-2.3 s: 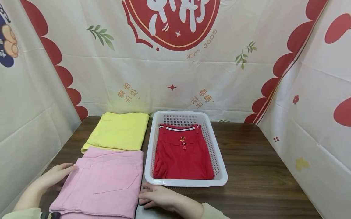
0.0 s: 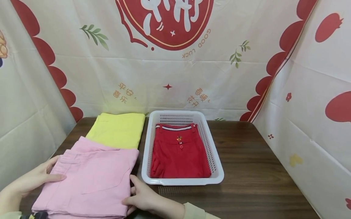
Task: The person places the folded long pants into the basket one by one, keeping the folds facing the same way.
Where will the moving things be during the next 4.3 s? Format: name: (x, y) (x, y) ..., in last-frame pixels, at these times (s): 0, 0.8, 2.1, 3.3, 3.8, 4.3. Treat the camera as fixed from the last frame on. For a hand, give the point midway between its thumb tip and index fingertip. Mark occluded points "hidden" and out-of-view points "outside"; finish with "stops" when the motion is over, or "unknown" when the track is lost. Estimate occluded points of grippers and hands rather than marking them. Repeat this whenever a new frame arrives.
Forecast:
folded pink pants: (89, 179) (87, 174) (108, 153) (138, 142) (148, 133) (154, 136)
left hand: (72, 166) (71, 158) (89, 138) unknown
right hand: (130, 189) (126, 187) (150, 155) (180, 140) (187, 136) (182, 138)

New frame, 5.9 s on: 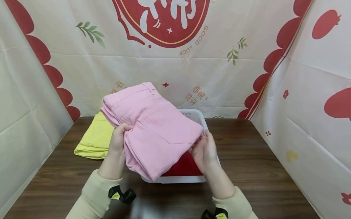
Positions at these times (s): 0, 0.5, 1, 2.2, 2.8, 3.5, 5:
folded pink pants: (152, 130) (157, 133) (164, 138) (178, 140) (179, 135) (179, 138) (179, 148)
right hand: (204, 127) (197, 127) (192, 127) (205, 123) (207, 122) (207, 128) (202, 135)

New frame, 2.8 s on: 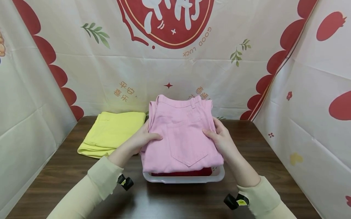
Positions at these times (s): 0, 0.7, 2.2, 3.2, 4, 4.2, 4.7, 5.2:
folded pink pants: (182, 135) (181, 138) (181, 148) stops
left hand: (166, 125) (170, 127) (171, 135) (170, 146) (168, 147) (168, 147) (169, 147) (170, 155)
right hand: (210, 123) (210, 129) (204, 135) (205, 143) (204, 148) (204, 149) (204, 148) (205, 159)

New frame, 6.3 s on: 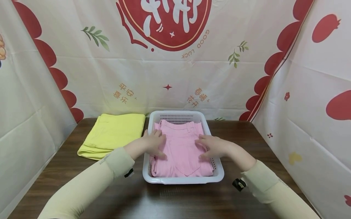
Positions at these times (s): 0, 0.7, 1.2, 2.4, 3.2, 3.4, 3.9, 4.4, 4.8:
left hand: (172, 147) (170, 139) (169, 140) (168, 139) (161, 136) (157, 135) (136, 131) (117, 130) (107, 126)
right hand: (202, 149) (199, 140) (200, 143) (200, 138) (199, 133) (196, 132) (185, 129) (178, 125) (169, 126)

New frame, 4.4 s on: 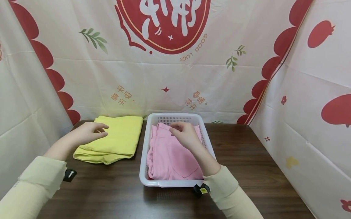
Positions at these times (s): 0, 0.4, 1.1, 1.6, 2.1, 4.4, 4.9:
folded yellow pants: (109, 139) (109, 139) (109, 139) (109, 139) (109, 139) hidden (104, 144)
left hand: (114, 132) (104, 129) (88, 128) (86, 130) (86, 133) unknown
right hand: (175, 128) (167, 128) (150, 126) (144, 127) (131, 138) (140, 151) (139, 151)

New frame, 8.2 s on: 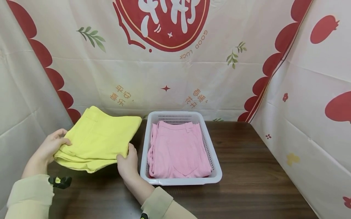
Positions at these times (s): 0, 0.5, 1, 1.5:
folded yellow pants: (98, 139) (98, 134) (102, 130) (108, 126)
left hand: (76, 140) (77, 135) (80, 131) (87, 128)
right hand: (129, 149) (132, 144) (134, 141) (144, 134)

